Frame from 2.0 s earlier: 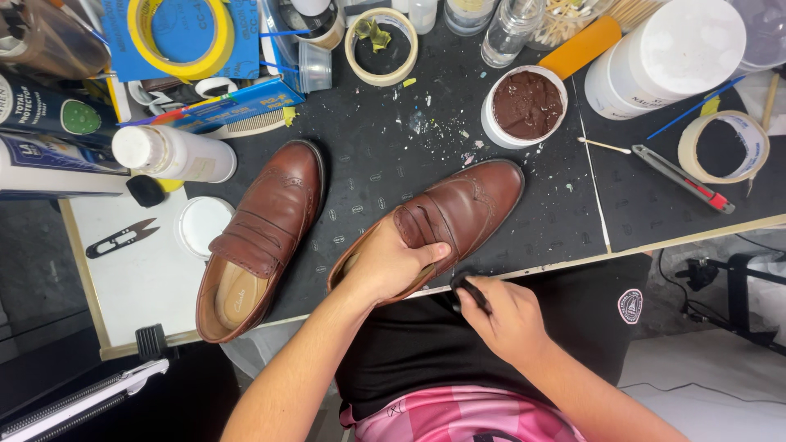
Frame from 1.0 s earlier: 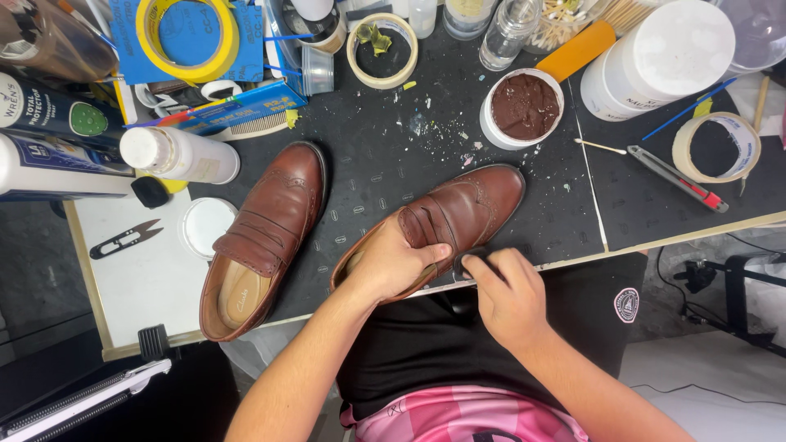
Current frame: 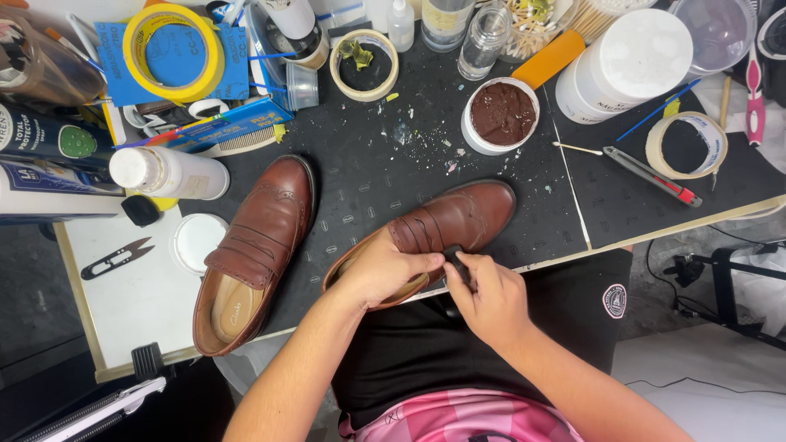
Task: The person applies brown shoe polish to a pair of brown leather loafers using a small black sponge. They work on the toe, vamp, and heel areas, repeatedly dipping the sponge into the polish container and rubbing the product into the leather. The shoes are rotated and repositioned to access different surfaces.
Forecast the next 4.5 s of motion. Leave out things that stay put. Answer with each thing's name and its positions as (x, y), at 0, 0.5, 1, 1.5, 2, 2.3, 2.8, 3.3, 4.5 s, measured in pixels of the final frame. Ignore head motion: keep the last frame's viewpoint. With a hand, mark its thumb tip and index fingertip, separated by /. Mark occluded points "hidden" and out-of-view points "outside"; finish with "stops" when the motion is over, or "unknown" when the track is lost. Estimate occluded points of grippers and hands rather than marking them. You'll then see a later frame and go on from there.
brown leather loafer: (424, 236) (424, 236) (415, 233) (392, 248) (391, 249) (383, 252) (390, 244) (385, 239) (379, 242)
small black sponge applicator: (457, 262) (466, 235) (527, 164) (511, 111) (523, 122) (496, 113) (514, 126) (499, 113) (483, 215)
left hand: (443, 259)/(448, 228) (397, 197)/(446, 212) (384, 208)/(423, 201) (365, 223)/(399, 210) (401, 303)/(384, 273) (350, 265)/(362, 228) (405, 257)/(372, 206) (423, 265)/(409, 193) (438, 266)/(416, 196)
right hand: (449, 264)/(461, 252) (458, 238)/(470, 232) (516, 167)/(526, 152) (505, 120)/(513, 102) (519, 129)/(531, 114) (491, 124)/(500, 104) (515, 122)/(513, 125) (498, 122)/(505, 104) (499, 206)/(484, 209)

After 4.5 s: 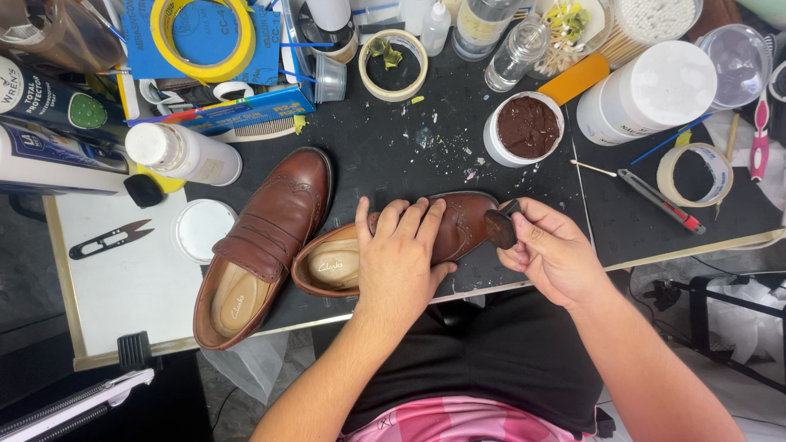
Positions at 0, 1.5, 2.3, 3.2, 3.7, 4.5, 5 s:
small black sponge applicator: (502, 225) (471, 228) (460, 243) (485, 209) (468, 244) (475, 242) (498, 223)
right hand: (520, 218)/(504, 219) (468, 232)/(478, 222) (450, 240)/(465, 242) (466, 210)/(484, 217) (460, 248)/(476, 240) (466, 240)/(486, 241) (484, 224)/(503, 226)

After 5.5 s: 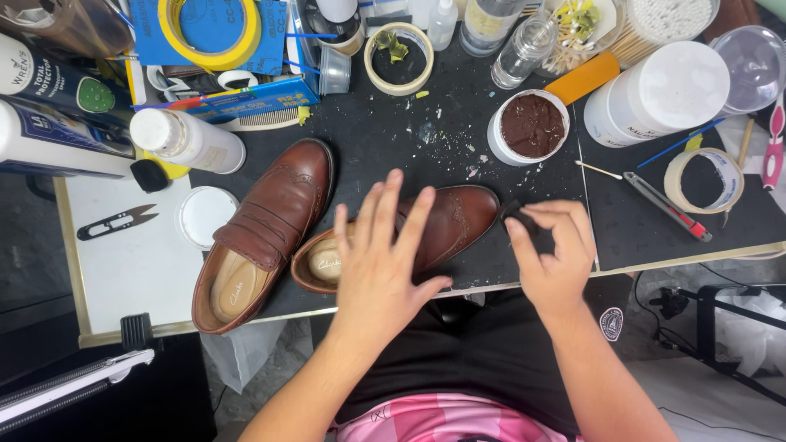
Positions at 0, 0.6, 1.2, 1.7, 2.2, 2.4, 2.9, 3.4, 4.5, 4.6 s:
brown leather loafer: (395, 238) (392, 242) (392, 248) (386, 224) (373, 202) (361, 194) (430, 195) (442, 208) (426, 235) (416, 225)
small black sponge applicator: (517, 219) (486, 208) (486, 215) (516, 199) (524, 202) (511, 209) (522, 229) (572, 126) (578, 139) (549, 173)
left hand: (445, 289)/(426, 190) (361, 300)/(317, 241) (361, 309)/(284, 249) (355, 294)/(295, 246) (373, 276)/(318, 229) (388, 259)/(273, 219) (463, 267)/(362, 235) (451, 312)/(421, 256) (398, 272)/(377, 240) (391, 267)/(370, 239)
right hand: (510, 220)/(526, 219) (474, 210)/(489, 203) (471, 215)/(484, 208) (513, 200)/(520, 189) (524, 204)/(529, 199) (510, 217)/(521, 204) (516, 238)/(525, 221) (569, 140)/(585, 118) (576, 150)/(579, 136) (556, 181)/(556, 165)

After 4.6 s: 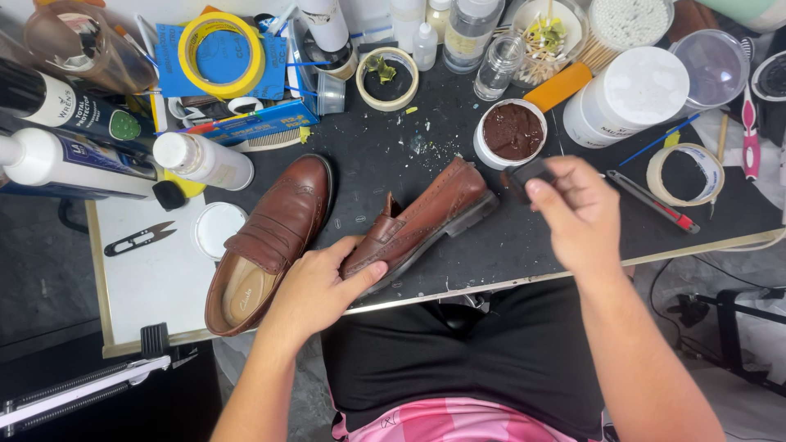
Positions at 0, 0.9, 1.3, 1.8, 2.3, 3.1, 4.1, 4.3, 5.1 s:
brown leather loafer: (408, 231) (407, 239) (400, 238) (405, 237) (407, 241) (408, 240) (405, 239) (404, 239) (402, 249)
small black sponge applicator: (528, 178) (513, 135) (465, 208) (448, 219) (474, 191) (425, 227) (416, 231) (416, 232) (438, 237)
left hand: (385, 267)/(367, 247) (410, 298)/(371, 215) (412, 287)/(370, 210) (413, 290)/(375, 214) (412, 294)/(378, 223) (413, 293)/(380, 220) (413, 292)/(383, 218) (412, 292)/(382, 218) (413, 278)/(400, 235)
right hand: (534, 185)/(534, 170) (514, 143)/(517, 121) (474, 218)/(483, 203) (453, 222)/(462, 218) (465, 202)/(476, 194) (427, 238)/(439, 226) (427, 236)/(431, 218) (426, 237)/(432, 219) (442, 246)/(451, 232)

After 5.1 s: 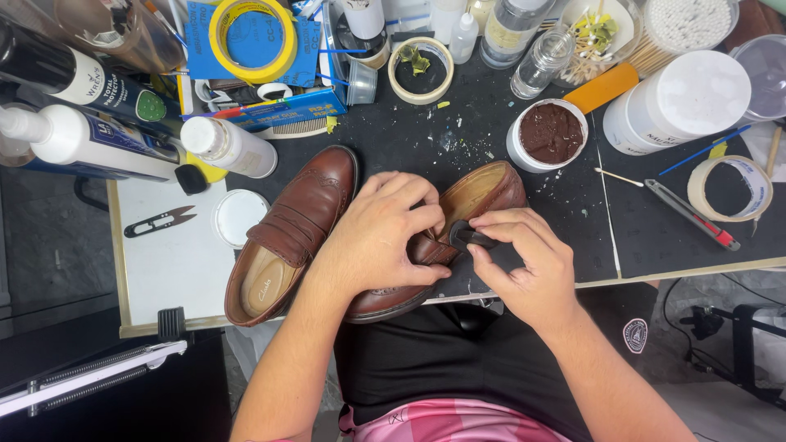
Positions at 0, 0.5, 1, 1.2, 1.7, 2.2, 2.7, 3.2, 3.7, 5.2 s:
brown leather loafer: (430, 246) (432, 243) (430, 246) (430, 245) (434, 239) (420, 229) (425, 224) (429, 223) (426, 227) (424, 231)
small black sponge applicator: (469, 236) (451, 249) (463, 233) (457, 239) (503, 190) (478, 189) (438, 219) (435, 225) (446, 212) (457, 220)
left hand: (439, 276)/(430, 231) (445, 279)/(434, 243) (443, 279)/(434, 242) (443, 280)/(434, 241) (442, 266)/(434, 230) (429, 289)/(379, 212) (416, 269)/(391, 206) (416, 270)/(393, 207) (429, 275)/(395, 208) (440, 249)/(418, 237)
right hand: (472, 245)/(483, 232) (459, 256)/(470, 244) (467, 247)/(478, 237) (465, 248)/(476, 237) (503, 202)/(518, 190) (485, 198)/(490, 185) (455, 226)/(445, 215) (460, 223)/(450, 214) (464, 217)/(457, 206) (476, 223)/(466, 210)

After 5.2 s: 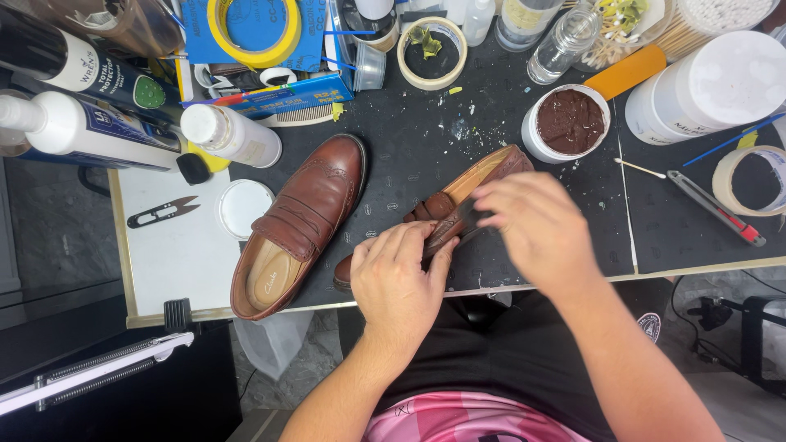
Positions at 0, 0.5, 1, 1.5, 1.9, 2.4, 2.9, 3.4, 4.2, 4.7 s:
brown leather loafer: (436, 223) (437, 223) (439, 221) (442, 224) (443, 225) (446, 223) (443, 216) (385, 240) (415, 279) (417, 270)
small black sponge applicator: (472, 212) (451, 227) (460, 221) (495, 192) (529, 179) (516, 185) (476, 211) (507, 195) (580, 124) (597, 126)
left hand: (452, 242)/(430, 229) (450, 243)/(431, 232) (447, 244)/(430, 234) (452, 241)/(433, 235) (453, 244)/(431, 227) (454, 243)/(427, 212) (440, 279)/(386, 184) (381, 291)/(353, 238) (496, 301)/(473, 264) (489, 214)/(469, 228)
right hand: (491, 215)/(482, 202) (474, 230)/(468, 219) (479, 218)/(475, 209) (501, 199)/(500, 183) (522, 184)/(533, 167) (507, 190)/(522, 172) (478, 219)/(480, 206) (496, 197)/(505, 183) (579, 134)/(584, 121) (593, 132)/(601, 114)

